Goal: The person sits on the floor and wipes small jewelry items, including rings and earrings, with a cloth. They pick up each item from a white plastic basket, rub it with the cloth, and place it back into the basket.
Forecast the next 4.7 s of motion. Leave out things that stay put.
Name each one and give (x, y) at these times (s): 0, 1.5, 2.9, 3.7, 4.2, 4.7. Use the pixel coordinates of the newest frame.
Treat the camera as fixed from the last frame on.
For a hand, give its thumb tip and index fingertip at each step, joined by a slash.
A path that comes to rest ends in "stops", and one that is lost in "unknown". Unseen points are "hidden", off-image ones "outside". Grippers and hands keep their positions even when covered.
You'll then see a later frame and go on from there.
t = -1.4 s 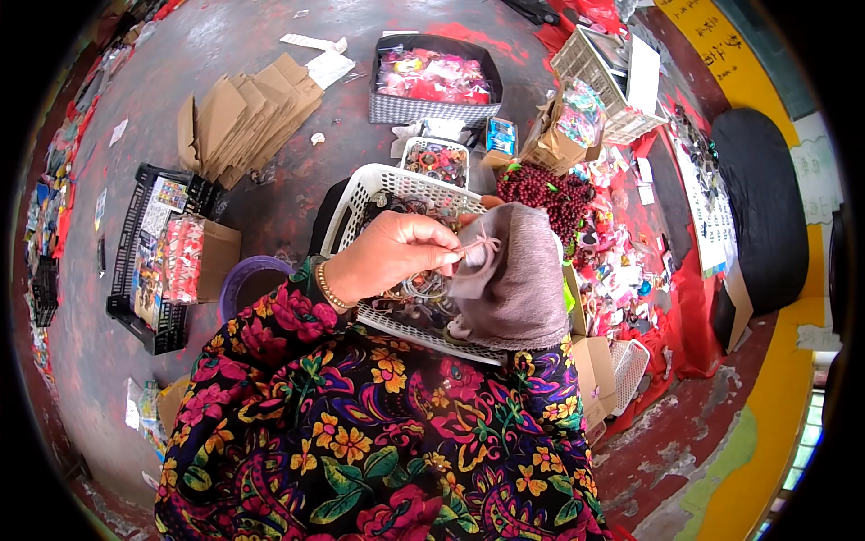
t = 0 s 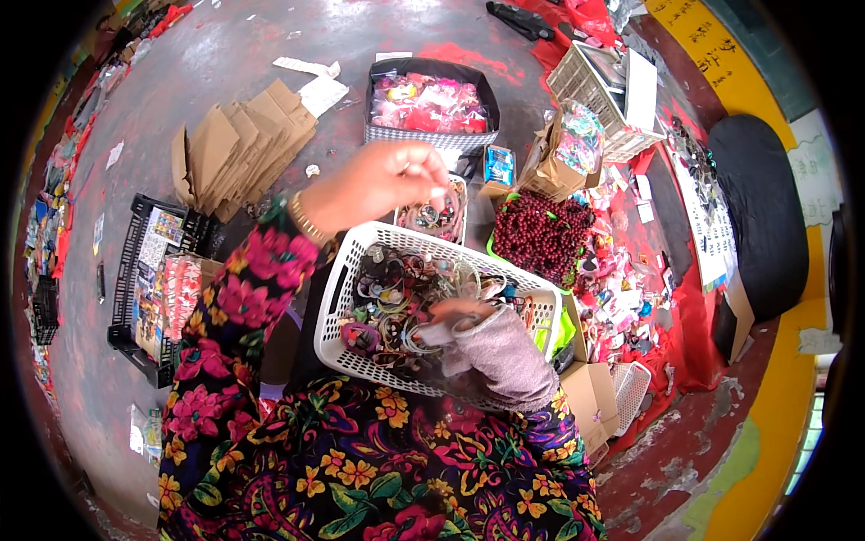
mauve cleaning cloth: (495, 357) (518, 342) (494, 339) (475, 358) (493, 352) (496, 356)
grey-blue hair tie: hidden (400, 267) (452, 289) (410, 298) (419, 328) (429, 323)
left hand: (437, 193)/(441, 191) (384, 264)/(381, 265) (422, 282)/(441, 279) (426, 321)/(440, 317) (410, 302)/(433, 305) (426, 347)/(430, 342)
right hand: (445, 334)/(432, 320) (514, 295)/(506, 283) (455, 306)/(459, 271) (432, 337)/(422, 320) (447, 346)/(433, 337) (441, 341)/(434, 334)

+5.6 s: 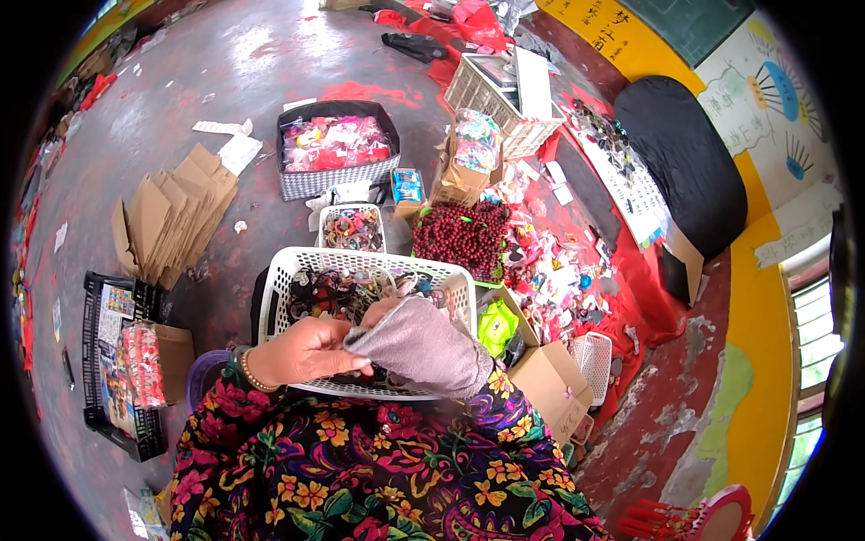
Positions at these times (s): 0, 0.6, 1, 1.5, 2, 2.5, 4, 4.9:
mauve cleaning cloth: (424, 346) (433, 355) (431, 357) (439, 385) (431, 348) (431, 348) (417, 359) (436, 331)
grey-blue hair tie: (354, 338) (362, 363) (358, 368) (336, 418) (370, 343) (378, 338) hidden hidden
left hand: (358, 361)/(366, 355) (355, 372)/(344, 371) (353, 401)/(336, 372) (307, 435)/(304, 424) (356, 352)/(360, 341) (354, 338)/(342, 336) (330, 186)/(330, 182) (326, 315)/(337, 303)
right hand: (370, 348)/(365, 337) (385, 374)/(383, 368) (380, 375)/(378, 363) (389, 414)/(383, 404) (381, 350)/(374, 339) (380, 352)/(376, 343) (380, 365)/(370, 360) (405, 333)/(409, 294)

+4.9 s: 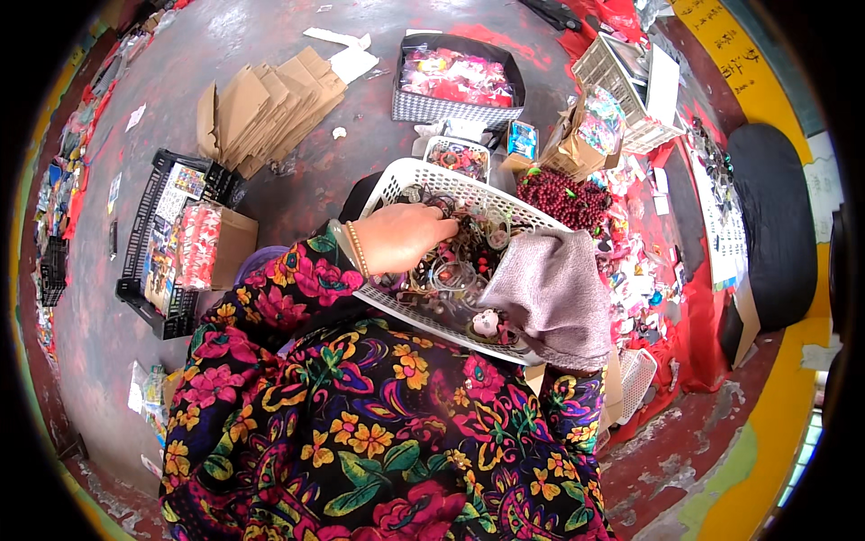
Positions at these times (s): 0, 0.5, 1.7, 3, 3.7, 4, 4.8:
mauve cleaning cloth: (551, 295) (539, 289) (539, 281) (538, 309) (530, 302) (550, 307) (556, 305)
black hair tie with white bead: hidden (430, 195) (461, 220) (452, 209) (479, 230) (490, 213) (482, 211)
left hand: (425, 242)/(440, 232) (406, 189)/(428, 173) (432, 211)/(446, 196) (432, 193)/(457, 182) (449, 220)/(475, 177) (400, 163)/(433, 133) (457, 223)/(469, 207)
right hand: (517, 286)/(539, 247) (500, 304)/(542, 236) (498, 283)/(506, 246) (499, 235)/(540, 171) (525, 243)/(524, 230) (573, 233)/(575, 227) (554, 237)/(555, 231)

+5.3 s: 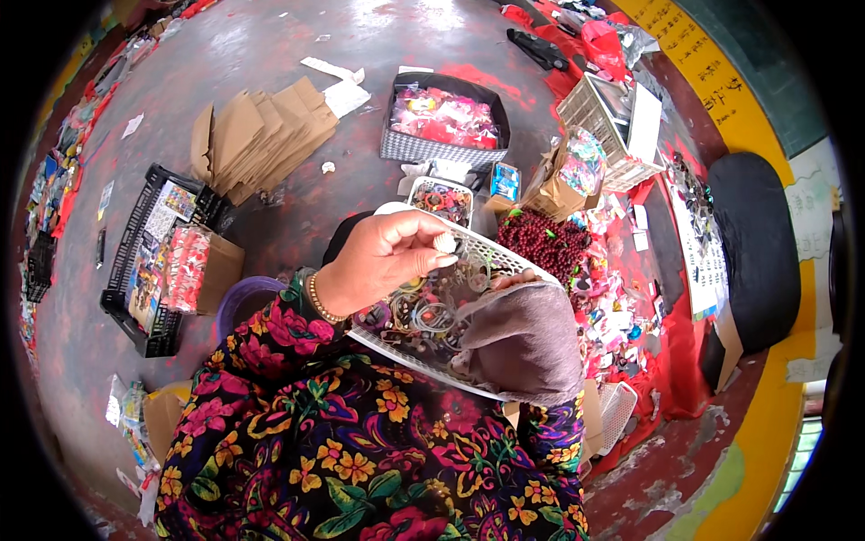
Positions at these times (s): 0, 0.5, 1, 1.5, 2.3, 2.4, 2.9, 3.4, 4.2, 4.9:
mauve cleaning cloth: (522, 341) (498, 339) (515, 330) (513, 330) (518, 314) (518, 310) (508, 332) (511, 313) (508, 330) (511, 323)
black hair tie with white bead: (447, 245) (462, 278) (490, 285) (481, 287) (470, 270) (470, 269) (483, 308) (462, 255) (477, 286) (473, 261)
left hand: (441, 261)/(453, 241) (454, 292)/(460, 268) (477, 294)/(485, 269) (473, 302)/(476, 285) (465, 278)/(469, 267) (463, 277)/(468, 267) (475, 320)/(479, 307) (442, 245)/(456, 233) (478, 294)/(477, 296) (455, 257)/(466, 260)
right hand: (491, 308)/(493, 289) (449, 291)/(448, 265) (496, 288)/(490, 271) (483, 303)/(488, 277) (510, 264)/(511, 249) (512, 257)/(508, 241) (468, 299)/(467, 281) (482, 276)/(487, 253) (480, 296)/(475, 285) (503, 273)/(496, 259)

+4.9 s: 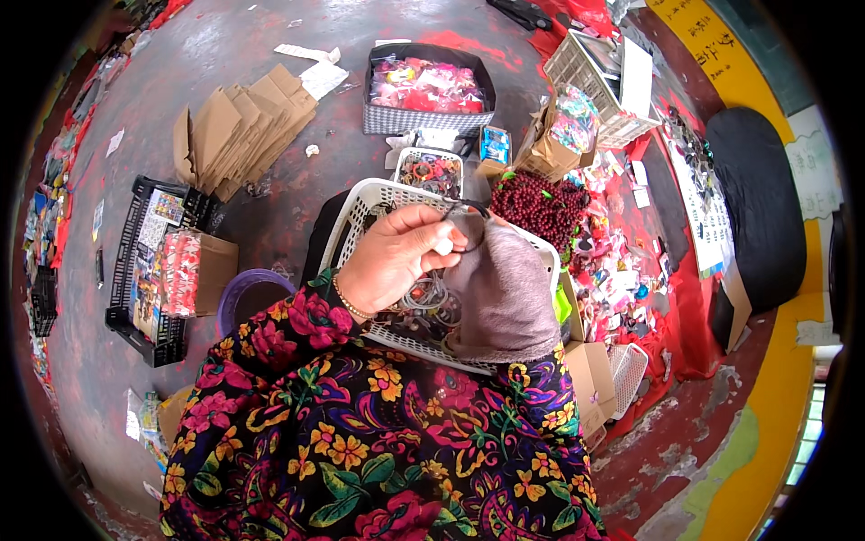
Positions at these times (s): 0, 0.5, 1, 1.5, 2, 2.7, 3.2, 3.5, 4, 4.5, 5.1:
mauve cleaning cloth: (503, 292) (508, 296) (506, 297) (508, 300) (517, 340) (516, 339) (522, 351) (526, 356) (534, 342) (518, 322) (483, 283)
black hair tie with white bead: (457, 230) (476, 266) (466, 260) (472, 268) (424, 137) hidden hidden hidden hidden hidden hidden
white hair tie with charm: hidden hidden hidden hidden hidden hidden hidden hidden (415, 231) (394, 227) (397, 239)
pale blue coiled hair tie: (426, 293) (426, 293) (426, 293) (426, 293) (426, 293) (426, 293) (426, 293) (424, 279) (421, 251) (406, 251) hidden
left hand: (438, 227)/(450, 229) (459, 279)/(461, 277) (452, 258)/(460, 254) (460, 290)/(463, 288) (414, 135)/(417, 139) (392, 178)/(388, 174) (402, 308)/(406, 290) (417, 300)/(427, 285) (404, 240)/(412, 234) (392, 240)/(392, 240) (372, 216)/(388, 224)
right hand: (490, 240)/(481, 226) (488, 257)/(492, 249) (474, 267)/(470, 239) (472, 277)/(492, 258) (477, 333)/(486, 308) (469, 335)/(488, 311) (565, 344)/(543, 361) (577, 339)/(547, 362) (502, 328)/(517, 318) (474, 309)/(504, 275) (431, 251)/(433, 228)

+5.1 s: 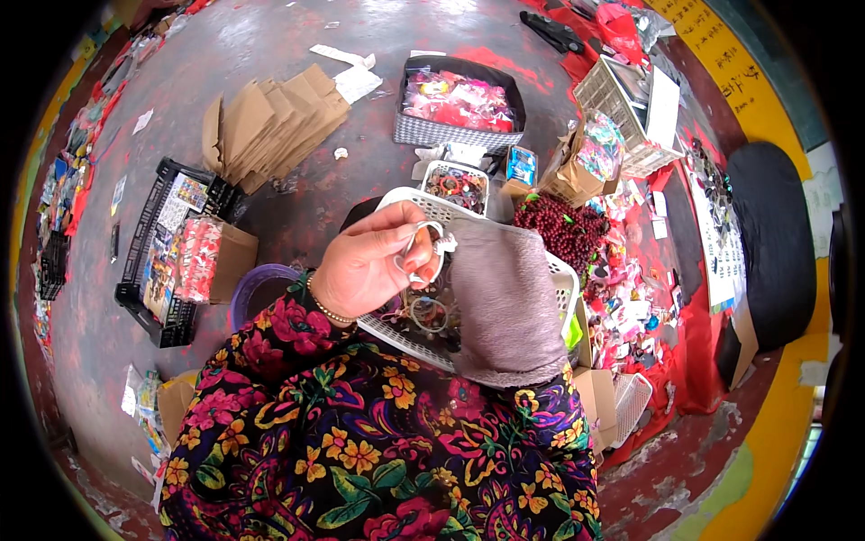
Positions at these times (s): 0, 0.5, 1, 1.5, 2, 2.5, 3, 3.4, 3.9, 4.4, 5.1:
mauve cleaning cloth: (506, 300) (511, 326) (505, 322) (512, 322) (507, 307) (508, 323) (519, 307) (520, 308) (509, 318) stops
white hair tie with charm: (427, 250) (472, 272) (460, 261) (474, 285) (451, 259) (462, 284) (464, 269) (445, 257) (453, 264) (456, 264) (463, 276)
left hand: (406, 225)/(420, 235) (461, 272)/(467, 281) (440, 252)/(452, 259) (465, 283)/(473, 285) (434, 235)/(452, 243) (464, 273)/(474, 272) (447, 252)/(462, 256) (437, 248)/(449, 248) (454, 271)/(457, 268) (458, 279)/(454, 269) (470, 298)/(464, 270)
right hand: (458, 265)/(462, 243) (477, 284)/(473, 255) (472, 275)/(467, 250) (481, 284)/(495, 265) (477, 275)/(491, 249) (482, 273)/(484, 259) (498, 270)/(500, 251) (489, 274)/(480, 272) (471, 285)/(465, 258) (472, 287)/(467, 263) (471, 280)/(480, 263)

